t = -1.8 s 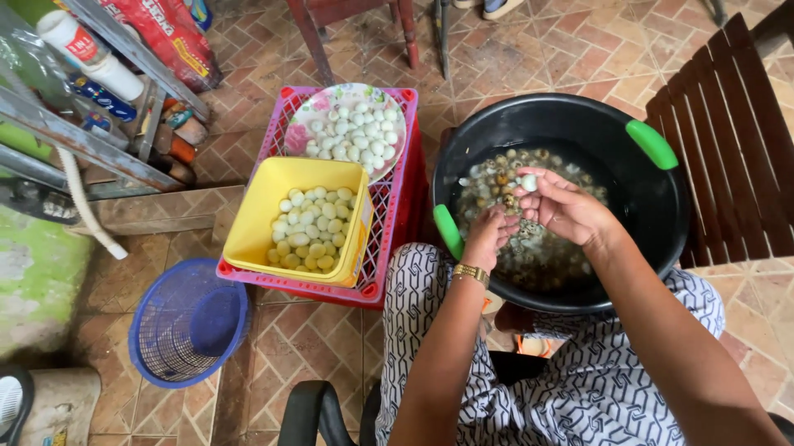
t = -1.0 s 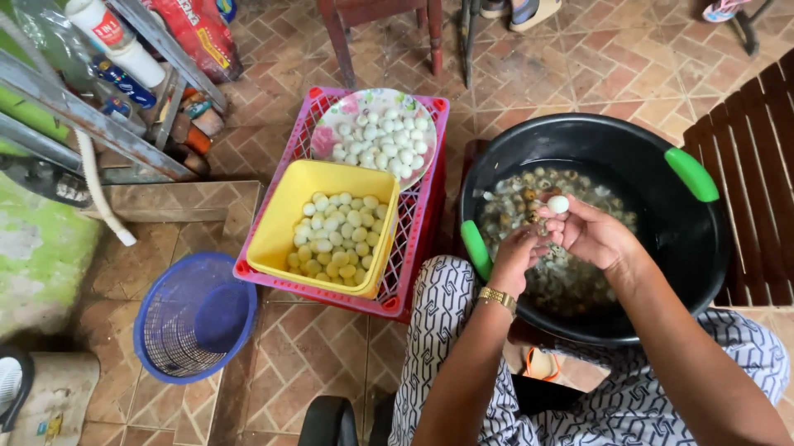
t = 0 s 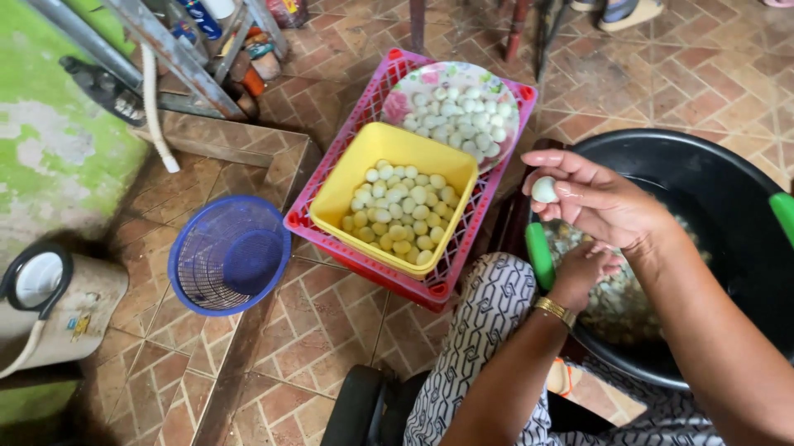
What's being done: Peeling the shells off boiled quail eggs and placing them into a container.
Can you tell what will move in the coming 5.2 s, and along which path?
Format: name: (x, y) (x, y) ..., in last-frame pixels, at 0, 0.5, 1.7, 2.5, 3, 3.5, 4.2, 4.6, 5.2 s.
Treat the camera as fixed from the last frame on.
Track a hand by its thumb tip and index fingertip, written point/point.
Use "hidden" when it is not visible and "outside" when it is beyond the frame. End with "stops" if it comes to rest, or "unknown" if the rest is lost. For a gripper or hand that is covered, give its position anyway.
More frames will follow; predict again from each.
peeled white quail egg: (545, 190) (438, 193) hidden hidden hidden hidden hidden hidden hidden
brown-shelled quail egg: hidden hidden hidden hidden hidden hidden (626, 255) (606, 249) hidden
left hand: (610, 247)/(615, 249) (602, 228)/(596, 229) (604, 250)/(613, 242) (568, 315)/(558, 303) (588, 261)/(580, 245) (560, 266)/(548, 280) (639, 270)/(631, 245) (612, 257)/(610, 235) (605, 259)/(596, 254)
right hand: (557, 189)/(525, 158) (447, 193)/(407, 159) (627, 290)/(622, 286) (592, 310)/(590, 299) (609, 271)/(600, 250) (597, 310)/(597, 294) (634, 248)/(622, 240) (609, 285)/(612, 281) (609, 286)/(609, 276)

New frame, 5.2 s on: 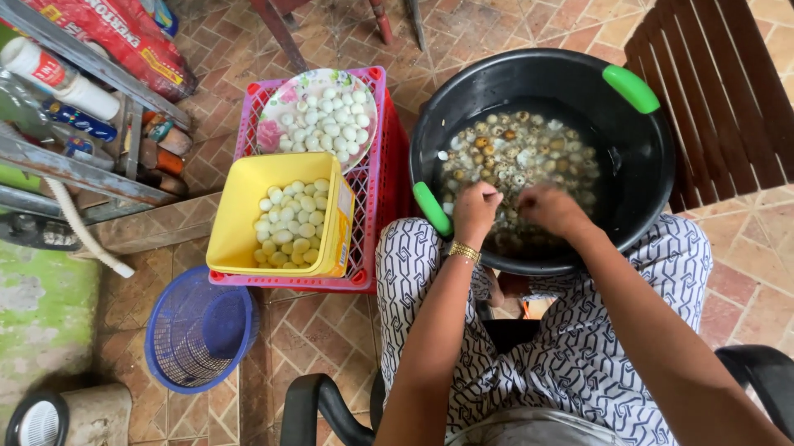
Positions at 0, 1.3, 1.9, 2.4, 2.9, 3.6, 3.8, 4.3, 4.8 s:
brown-shelled quail egg: hidden (505, 139) (511, 146) (510, 148) (511, 150) (510, 148) (510, 149) (504, 156) (503, 159)
left hand: (504, 195)/(497, 194) (494, 133)/(507, 135) (510, 149)/(507, 139) (515, 155)/(509, 139) (517, 155)/(509, 141) (508, 144)/(511, 134) (505, 144)/(509, 135) (498, 148)/(502, 147) (500, 151)/(498, 148)
right hand: (521, 217)/(519, 207) (542, 144)/(539, 140) (517, 152)/(524, 144) (521, 147)/(522, 148) (524, 149)/(528, 151) (526, 148)/(525, 153) (531, 152)/(533, 152) (523, 231)/(528, 232) (505, 166)/(509, 157)

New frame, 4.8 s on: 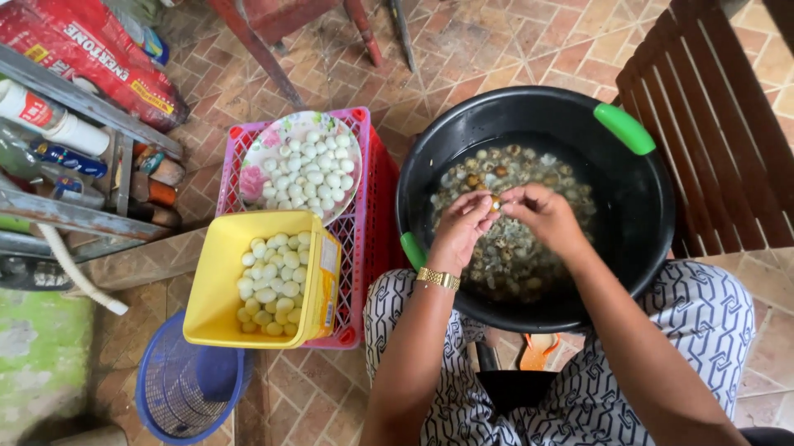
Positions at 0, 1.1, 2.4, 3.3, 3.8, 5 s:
left hand: (492, 197)/(490, 192) (496, 200)/(491, 195) (502, 211)/(496, 195) (489, 202)/(490, 188) (497, 204)/(492, 187) (502, 210)/(495, 190)
right hand: (497, 211)/(502, 200) (505, 202)/(504, 199) (513, 196)/(512, 204) (513, 224)/(520, 228) (500, 203)/(503, 198) (511, 202)/(512, 203)

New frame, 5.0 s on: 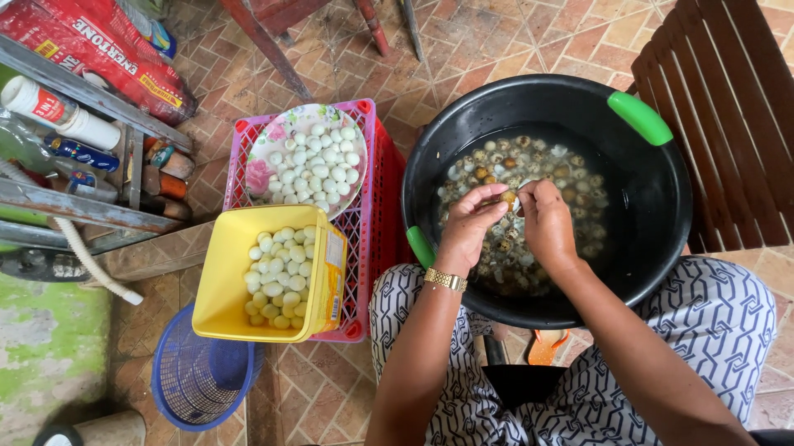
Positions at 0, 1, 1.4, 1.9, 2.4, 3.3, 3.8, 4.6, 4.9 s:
brown-shelled quail egg: (509, 198) (509, 199) (509, 203) (504, 201) (499, 201) (492, 198) (490, 194) stops
left hand: (509, 204)/(502, 184) (505, 198)/(504, 179) (504, 199)/(500, 182) (500, 196)/(498, 177) (497, 192)/(497, 179) (486, 187)/(492, 175) (484, 186)/(491, 176) (473, 184)/(483, 178) (476, 185)/(484, 182)
right hand: (520, 196)/(520, 197) (525, 189)/(520, 198) (524, 191)/(520, 201) (531, 186)/(525, 197) (534, 183)/(527, 195) (545, 178)/(538, 187) (547, 177)/(541, 184) (556, 243)/(557, 237) (539, 235)/(546, 234)

